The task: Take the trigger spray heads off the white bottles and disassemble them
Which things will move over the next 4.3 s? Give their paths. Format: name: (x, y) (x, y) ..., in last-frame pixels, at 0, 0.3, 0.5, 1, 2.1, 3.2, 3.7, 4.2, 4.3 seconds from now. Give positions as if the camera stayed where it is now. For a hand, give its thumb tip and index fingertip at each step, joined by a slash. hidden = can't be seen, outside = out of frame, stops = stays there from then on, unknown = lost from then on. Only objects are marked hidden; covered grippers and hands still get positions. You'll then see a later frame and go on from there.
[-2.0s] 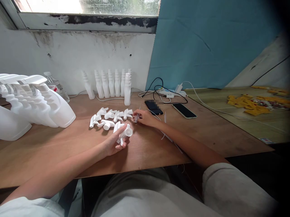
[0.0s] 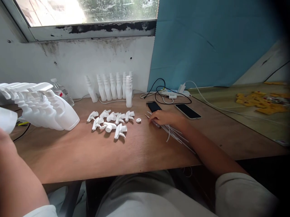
clear-handled screwdriver: (154, 122) (155, 122) (155, 122) (155, 122) (155, 122) hidden (153, 121) (146, 115) (151, 107)
white plastic bottle: hidden hidden (130, 94) (133, 101) (116, 93) (119, 94) stops
white trigger spray head: hidden hidden (148, 57) (151, 51) (269, 11) (131, 120) (131, 144) (127, 142) (128, 142)
thin white dip tube: hidden hidden hidden hidden (180, 80) (176, 135) hidden hidden hidden
right hand: (156, 120)/(150, 123) (145, 101)/(140, 98) (140, 76)/(139, 69) (151, 67)/(138, 67) (286, 5)/(247, 14) (137, 129)/(133, 117) (149, 117)/(150, 116) (148, 109)/(144, 105) (147, 113)/(143, 108)

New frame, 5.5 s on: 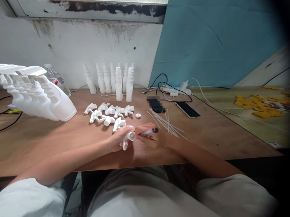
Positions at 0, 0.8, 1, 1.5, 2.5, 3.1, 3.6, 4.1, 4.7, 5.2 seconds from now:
clear-handled screwdriver: (148, 132) (152, 132) (150, 127) (150, 133) (151, 133) (153, 140) (154, 137) (152, 146) (150, 152) (148, 152)
white trigger spray head: (129, 139) (127, 137) (126, 137) (125, 134) (128, 137) (127, 137) (126, 137) (125, 135) (123, 134) (125, 135)
right hand: (137, 138)/(137, 140) (137, 136)/(137, 138) (138, 133)/(137, 136) (135, 135)/(135, 137) (138, 138)/(138, 139) (138, 141)/(136, 141) (138, 139)/(136, 139) (136, 142)/(133, 140) (136, 143)/(132, 142) (136, 143)/(130, 141)

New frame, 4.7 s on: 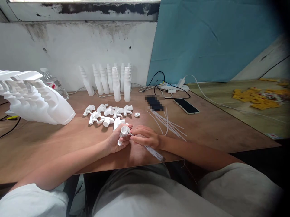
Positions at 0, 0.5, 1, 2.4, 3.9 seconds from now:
clear-handled screwdriver: (150, 150) (148, 150) (145, 152) (145, 108) (144, 112)
white trigger spray head: (123, 134) (125, 135) (127, 136) (126, 136) (97, 104)
left hand: (129, 125)/(130, 127) (132, 126)/(131, 130) (133, 127)/(130, 133) (133, 127)/(132, 130) (104, 102)/(102, 100)
right hand: (136, 142)/(132, 142) (135, 142)/(130, 141) (133, 139)/(129, 141) (139, 110)/(139, 112) (143, 114)/(150, 120)

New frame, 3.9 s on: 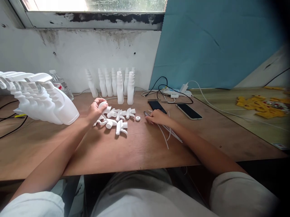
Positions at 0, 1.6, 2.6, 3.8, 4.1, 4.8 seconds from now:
white trigger spray head: (102, 106) (105, 115) stops
white plastic bottle: (65, 108) (74, 95) (124, 101) (114, 104) (112, 86) (112, 91)
white trigger spray head: (42, 78) (59, 63) (133, 59) outside hidden outside
thin white dip tube: hidden hidden hidden (166, 45) (218, 40) (203, 55)
left hand: (109, 104)/(106, 102) (87, 83)/(60, 68) (134, 94)/(129, 89) (125, 86)/(114, 89) (114, 73)/(106, 73) (115, 79)/(109, 79)
right hand: (146, 118)/(152, 124) (147, 100)/(151, 108) (133, 73)/(132, 63) (231, 17)/(241, 4) outside outside

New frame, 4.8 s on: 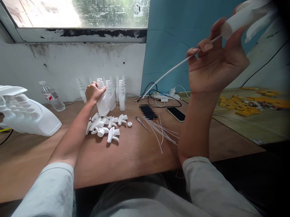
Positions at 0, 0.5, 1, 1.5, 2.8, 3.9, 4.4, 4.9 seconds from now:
clear-handled screwdriver: (142, 124) (142, 124) (142, 124) hidden (139, 116) (139, 135) (143, 141) (144, 144)
white trigger spray head: (247, 17) (239, 13) (205, 24) (121, 127) (115, 145) (115, 144) (116, 145) (117, 146)
thin white dip tube: (174, 68) (178, 75) (171, 92) (159, 115) hidden hidden hidden hidden
left hand: (106, 88)/(99, 88) (102, 87)/(95, 86) (102, 84)/(97, 85) (115, 116)/(127, 124) (121, 135)/(119, 139) (120, 134)/(117, 142) (121, 134)/(118, 140) (122, 136)/(119, 140)
right hand: (240, 29)/(231, 21) (233, 28)/(221, 20) (203, 30)/(184, 42) (127, 128)/(125, 129) (133, 121)/(137, 121) (127, 136)/(132, 138) (128, 139)/(134, 142) (129, 142)/(136, 143)

